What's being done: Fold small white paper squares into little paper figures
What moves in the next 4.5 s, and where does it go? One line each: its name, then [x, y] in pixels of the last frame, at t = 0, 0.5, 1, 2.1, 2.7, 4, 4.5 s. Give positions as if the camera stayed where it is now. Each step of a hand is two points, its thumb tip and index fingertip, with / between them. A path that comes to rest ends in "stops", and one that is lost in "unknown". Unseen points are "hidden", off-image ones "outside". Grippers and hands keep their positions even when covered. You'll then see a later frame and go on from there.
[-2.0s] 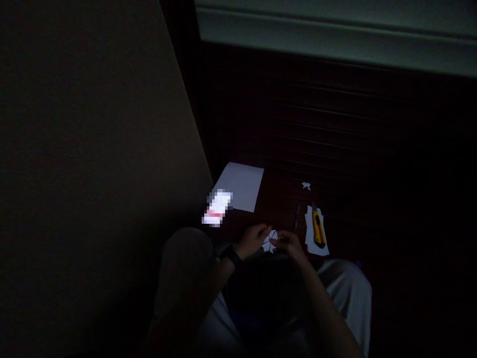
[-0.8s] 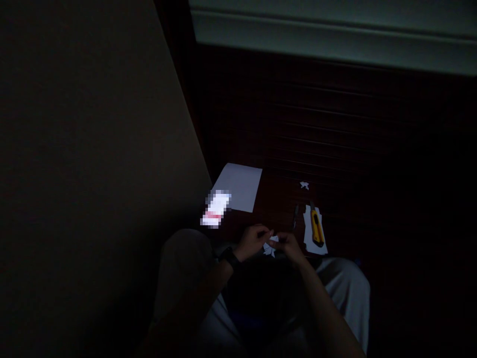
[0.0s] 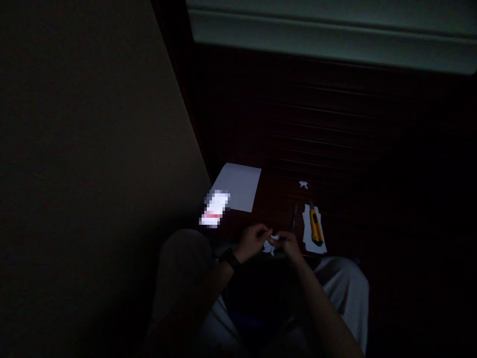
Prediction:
white folded paper piece: [271, 242] [274, 237] [271, 234] [266, 234] [265, 232] [264, 208] [266, 203]
left hand: [272, 231]/[271, 235] [274, 244]/[271, 242] [268, 233]/[268, 241] [268, 230]/[270, 230] [269, 235]/[267, 229] [266, 209]/[266, 205] [266, 204]/[269, 201]
right hand: [270, 239]/[273, 241] [277, 232]/[277, 235] [270, 240]/[271, 231] [273, 235]/[273, 229] [274, 236]/[272, 231] [272, 211]/[268, 209] [276, 210]/[269, 206]

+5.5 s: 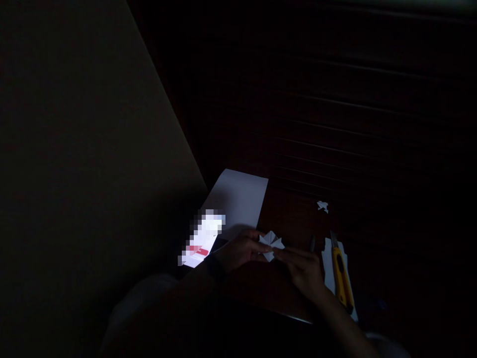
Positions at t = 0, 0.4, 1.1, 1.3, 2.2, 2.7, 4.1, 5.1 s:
white folded paper piece: [271, 245] [270, 247] [269, 243] [269, 243] [271, 249] [272, 254] [278, 247] [275, 256]
left hand: [271, 249]/[275, 243] [274, 244]/[275, 241] [275, 241]/[274, 232] [274, 242]/[274, 232] [275, 242]/[274, 237] [273, 236]/[272, 245] [273, 241]/[273, 251] [271, 251]/[271, 257]
right hand: [285, 259]/[275, 252] [284, 259]/[273, 253] [281, 247]/[276, 259] [278, 250]/[278, 260] [273, 253]/[272, 258] [274, 255]/[274, 262] [282, 246]/[280, 251] [278, 256]/[274, 258]

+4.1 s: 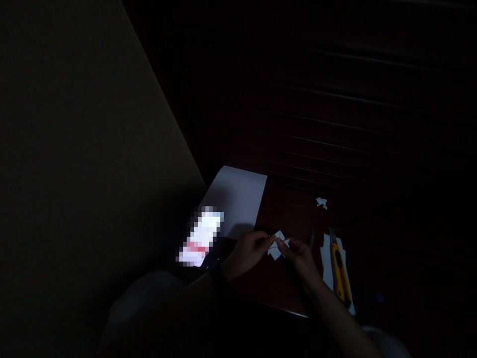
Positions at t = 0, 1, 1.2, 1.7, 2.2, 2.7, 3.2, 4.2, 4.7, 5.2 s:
white folded paper piece: [278, 245] [275, 253] [274, 256] [269, 257] [274, 258] [271, 258] [270, 261] [267, 257] [271, 253] [266, 254]
left hand: [274, 238]/[272, 249] [271, 248]/[270, 254] [272, 252]/[273, 259] [268, 252]/[270, 257] [268, 253]/[269, 259] [267, 254]/[268, 260] [272, 260]/[270, 266] [263, 260]/[263, 260] [263, 259]/[265, 258] [263, 258]/[265, 254]
right hand: [282, 243]/[279, 249] [278, 253]/[274, 255] [279, 255]/[275, 256] [275, 255]/[269, 259] [273, 257]/[269, 259] [271, 257]/[268, 259] [282, 255]/[273, 256] [269, 267]/[272, 262] [272, 263]/[275, 259] unknown

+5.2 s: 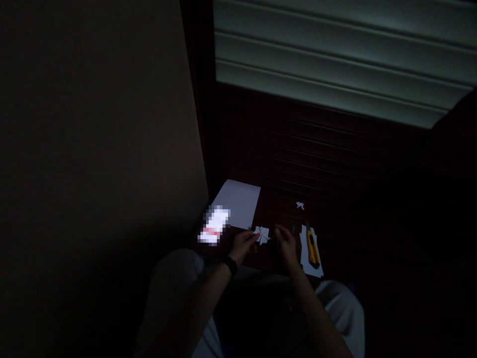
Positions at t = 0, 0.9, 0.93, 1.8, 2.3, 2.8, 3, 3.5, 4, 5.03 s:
white folded paper piece: [262, 235] [267, 236] [267, 236] [268, 239] [268, 243] [270, 249] [270, 248] [270, 246] [270, 244] [271, 236]
left hand: [260, 235]/[260, 237] [267, 242]/[267, 234] [267, 242]/[268, 234] [267, 247]/[267, 242] [267, 253]/[267, 247] [268, 261]/[268, 253] [268, 260]/[268, 253] [270, 258]/[268, 254] [269, 255]/[268, 252] [270, 245]/[268, 244]

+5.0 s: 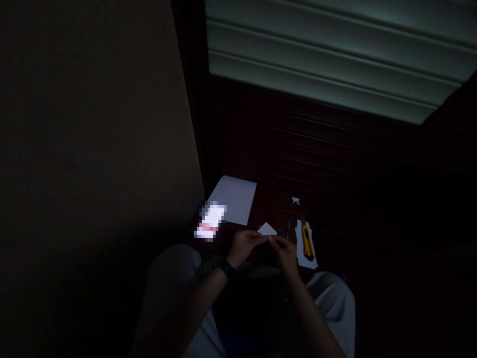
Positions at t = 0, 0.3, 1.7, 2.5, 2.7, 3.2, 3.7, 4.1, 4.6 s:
left hand: [266, 239]/[264, 238] [265, 240]/[264, 238] [267, 237]/[260, 220] [265, 236]/[261, 223] [264, 236]/[264, 230] [265, 236]/[267, 235] [265, 235]/[263, 227] [267, 240]/[261, 227] [266, 238]/[265, 229]
right hand: [270, 239]/[269, 237] [270, 240]/[270, 238] [274, 239]/[276, 238] [273, 240]/[277, 238] [270, 241]/[276, 237] [271, 243]/[275, 238] [271, 240]/[276, 240] [272, 241]/[279, 244] [274, 241]/[277, 237]

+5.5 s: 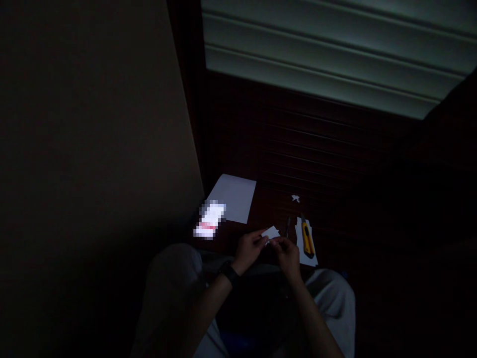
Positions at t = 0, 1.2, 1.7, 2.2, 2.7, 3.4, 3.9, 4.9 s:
white folded paper piece: [271, 234] [274, 207] [281, 199] [278, 199] [278, 197] [275, 201] [270, 203] [270, 204]
left hand: [268, 239]/[269, 229] [273, 209]/[271, 212] [278, 202]/[278, 206] [274, 202]/[274, 204] [275, 201]/[273, 205] [271, 204]/[267, 203] [269, 205]/[266, 211] [269, 207]/[268, 213]
right hand: [275, 241]/[273, 242] [277, 213]/[275, 214] [285, 204]/[289, 202] [282, 204]/[289, 201] [279, 204]/[285, 196] [276, 207]/[283, 201] [272, 211]/[277, 203] [273, 212]/[277, 203]

